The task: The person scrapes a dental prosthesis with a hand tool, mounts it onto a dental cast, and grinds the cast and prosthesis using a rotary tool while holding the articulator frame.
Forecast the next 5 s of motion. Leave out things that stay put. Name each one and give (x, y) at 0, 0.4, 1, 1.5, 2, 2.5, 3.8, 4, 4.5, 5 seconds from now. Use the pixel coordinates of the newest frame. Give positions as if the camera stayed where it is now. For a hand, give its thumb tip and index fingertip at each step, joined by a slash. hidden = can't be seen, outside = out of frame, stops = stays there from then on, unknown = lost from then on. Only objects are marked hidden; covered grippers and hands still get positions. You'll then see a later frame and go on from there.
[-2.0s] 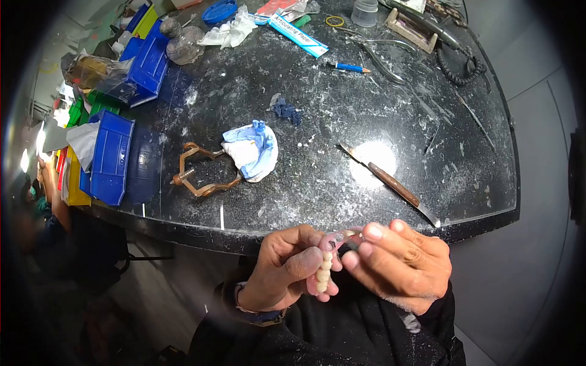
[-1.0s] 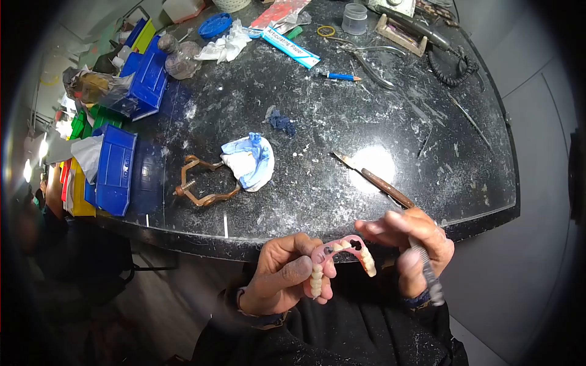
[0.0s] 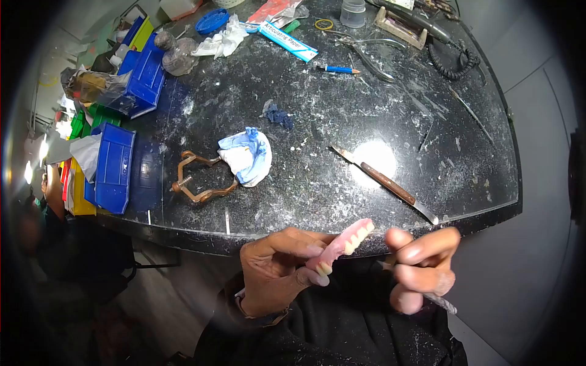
pink partial denture: (341, 247) (342, 243) (333, 240) (325, 232) (343, 238) (352, 288) (349, 307) (352, 308) (384, 286) (341, 215)
flat metal scalpel: (428, 295) (401, 300) (398, 298) (418, 303) (400, 253) (397, 266) (395, 242) (394, 241) (398, 277) (394, 243)
left hand: (324, 277)/(316, 248) (328, 275)/(317, 261) (334, 280)/(318, 265) (332, 267)/(322, 271) (334, 277)/(336, 273) (345, 308)/(339, 285) (224, 231)/(212, 233) (204, 243)/(190, 232) (204, 143)/(206, 109) (232, 185)/(241, 131)
right hand: (387, 291)/(396, 265) (351, 305)/(351, 286) (355, 289)/(355, 275) (367, 273)/(367, 263) (352, 264)/(362, 231) (361, 272)/(358, 260) (354, 287)/(363, 263) (353, 288)/(362, 263) (378, 290)/(371, 239) (359, 206)/(359, 188)

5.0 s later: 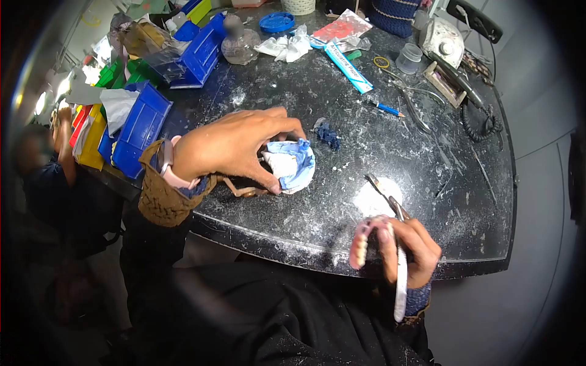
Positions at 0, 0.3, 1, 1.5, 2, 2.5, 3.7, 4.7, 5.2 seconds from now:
pink partial denture: (368, 236) (351, 223) (349, 225) (342, 281) (338, 291) (311, 332) (322, 355) (309, 347) (315, 353)
flat metal scalpel: (401, 270) (448, 248) (455, 214) stops
dental cast on brass articulator frame: (279, 168) (274, 175) (283, 245) (326, 266) (332, 285) (312, 319) (323, 346) (311, 336) (316, 343)
left hand: (273, 186)/(296, 139) (277, 195)/(286, 144) (300, 247)/(282, 202) (334, 279)/(333, 228) (334, 334)/(337, 261) (313, 339)/(322, 303) (318, 359)/(327, 334) (314, 352)/(313, 327) (320, 355)/(315, 335)
right hand: (382, 231)/(387, 217) (442, 209)/(458, 189) (374, 216)/(373, 198) (357, 277)/(369, 262) (349, 292)/(365, 287) (323, 350)/(335, 299) outside/(333, 329) (321, 357)/(324, 321) (330, 347)/(325, 329)

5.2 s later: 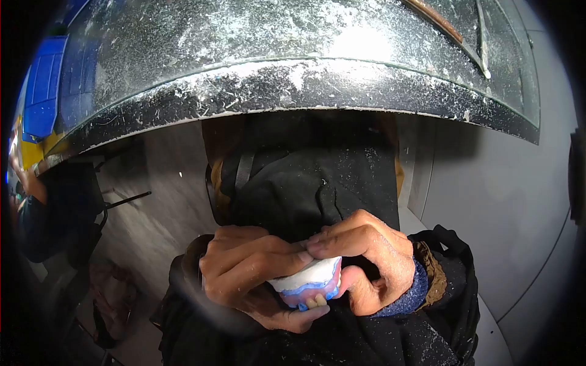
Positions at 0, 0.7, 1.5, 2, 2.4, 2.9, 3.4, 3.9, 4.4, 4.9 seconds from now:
pink partial denture: (313, 294) (350, 285) (374, 262) (377, 269) (379, 267) (400, 246) (427, 219) (410, 173) hidden hidden
dental cast on brass articulator frame: (309, 276) (340, 269) (355, 248) (354, 244) (353, 243) (357, 222) (372, 227) (350, 202) hidden hidden
left hand: (326, 294)/(304, 260) (334, 282)/(334, 243) (348, 273)/(342, 238) (357, 281)/(342, 256) (353, 282)/(339, 258) (346, 265)/(361, 251) (374, 297)/(339, 127) (375, 279)/(298, 105) unknown
right hand: (337, 287)/(321, 241) (375, 315)/(338, 233) (395, 287)/(355, 219) (364, 303)/(348, 237) (365, 298)/(352, 231) (385, 294)/(366, 190) (435, 304)/(357, 158) (412, 261)/(443, 167) unknown

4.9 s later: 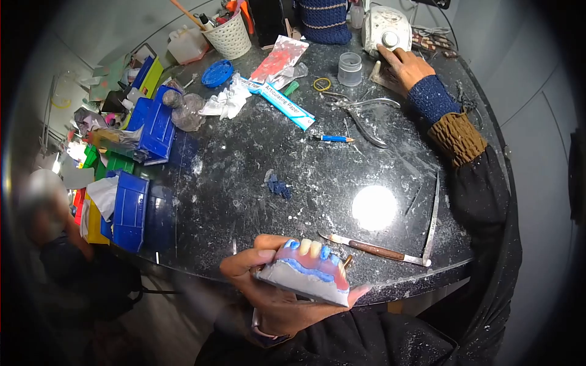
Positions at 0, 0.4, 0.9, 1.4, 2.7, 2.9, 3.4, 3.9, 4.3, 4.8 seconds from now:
pink partial denture: (311, 258) (313, 241) (315, 239) (313, 241) (306, 257) (306, 259) (302, 256) (304, 247) stops
dental cast on brass articulator frame: (305, 277) (302, 268) (300, 269) (301, 270) (300, 280) (300, 282) (295, 280) (295, 274) stops
rotary handpiece with coiled cord: (414, 78) (416, 93) (409, 182) (412, 185) (413, 193) (418, 194) (411, 203) (410, 205) (408, 213) (409, 215)
left hand: (367, 300)/(273, 247) (358, 284)/(273, 240) (347, 289)/(280, 239) (347, 282)/(278, 241) (336, 287)/(295, 254) (334, 287)/(297, 257) (341, 283)/(298, 260) (352, 282)/(269, 250) (347, 294)/(272, 244) (346, 284)/(270, 246)
right hand: (399, 69)/(380, 42) (390, 88)/(384, 63) (352, 262)/(396, 207) (351, 255)/(397, 213) (344, 266)/(399, 220) (342, 262)/(401, 219) (343, 279)/(404, 229) (340, 276)/(397, 231) (338, 276)/(391, 232) (336, 281)/(389, 237)

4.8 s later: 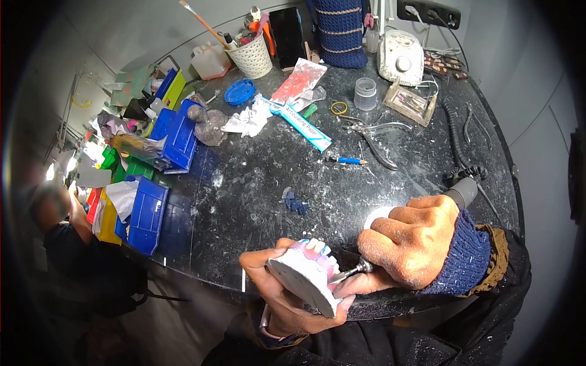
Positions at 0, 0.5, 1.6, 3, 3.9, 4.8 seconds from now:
rotary handpiece with coiled cord: (412, 230) (411, 236) (411, 239) stops
right hand: (344, 289)/(394, 250) (345, 291)/(393, 255) (345, 296)/(392, 258) (348, 301)/(393, 264) (348, 297)/(390, 261) (350, 307)/(391, 268)

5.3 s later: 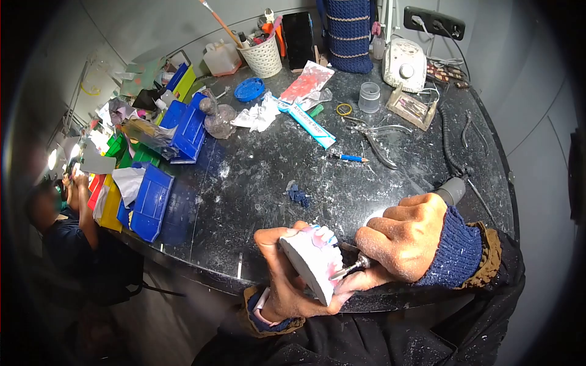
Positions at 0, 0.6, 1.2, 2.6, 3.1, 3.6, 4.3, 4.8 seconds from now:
pink partial denture: (325, 245) (324, 242) (314, 255) (305, 283) (303, 272) (303, 272) (305, 272) (310, 274)
dental cast on brass articulator frame: (309, 264) (308, 261) (301, 267) (292, 252) (290, 243) (290, 244) (293, 244) (297, 247)
rotary handpiece with coiled cord: (406, 229) (410, 229) (407, 229) (404, 239) (393, 236) (392, 236) (394, 232) (397, 226)
left hand: (348, 288)/(300, 242) (352, 280)/(301, 238) (349, 300)/(285, 235) (325, 300)/(250, 204) (297, 277)/(254, 206) (270, 266)/(268, 210) (248, 231)/(305, 220) (236, 224)/(309, 221)
right hand: (348, 284)/(383, 246) (345, 283)/(390, 244) (353, 290)/(386, 244) (343, 298)/(379, 251) (344, 286)/(366, 244) (346, 289)/(363, 244) (346, 286)/(363, 241) (349, 285)/(370, 240)

